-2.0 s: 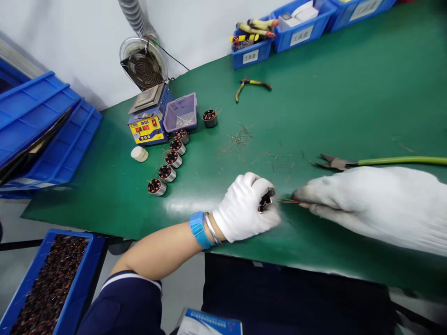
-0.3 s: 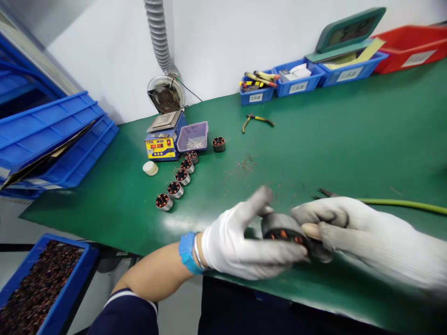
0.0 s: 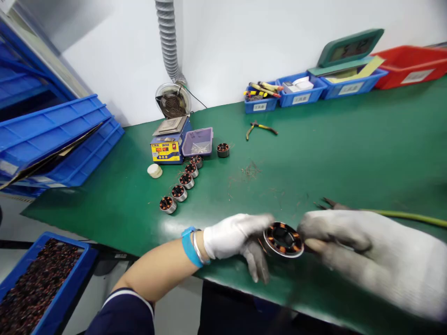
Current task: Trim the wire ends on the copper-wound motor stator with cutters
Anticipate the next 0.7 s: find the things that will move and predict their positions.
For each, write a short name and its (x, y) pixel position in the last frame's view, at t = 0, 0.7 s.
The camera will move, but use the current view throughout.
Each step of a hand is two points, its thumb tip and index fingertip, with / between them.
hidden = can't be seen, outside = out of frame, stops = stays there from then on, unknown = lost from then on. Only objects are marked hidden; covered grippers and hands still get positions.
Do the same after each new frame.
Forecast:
copper-wound motor stator: (283, 241) (269, 233)
left hand: (280, 216)/(281, 239) (265, 212)/(266, 220)

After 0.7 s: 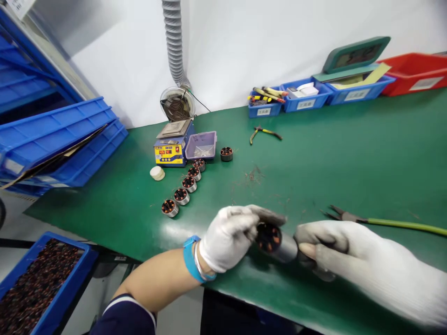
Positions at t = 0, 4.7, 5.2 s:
left hand: (272, 220)/(273, 227) (285, 260)/(269, 197) (286, 265)/(266, 197)
right hand: (295, 249)/(318, 269) (288, 229)/(277, 226) (292, 241)/(281, 236)

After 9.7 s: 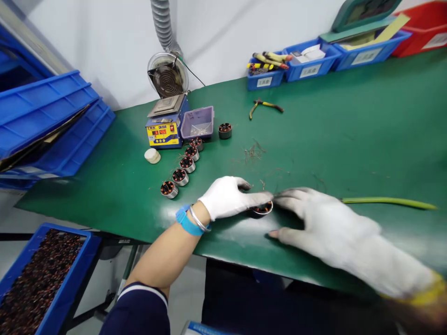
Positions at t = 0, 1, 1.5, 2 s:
copper-wound motor stator: (261, 207) (259, 215) stops
long green-handled cutters: (360, 200) (360, 200) (360, 200) (370, 209)
left hand: (274, 200)/(255, 200) (235, 166)/(229, 161) (257, 202)/(247, 170) (257, 209)/(248, 169)

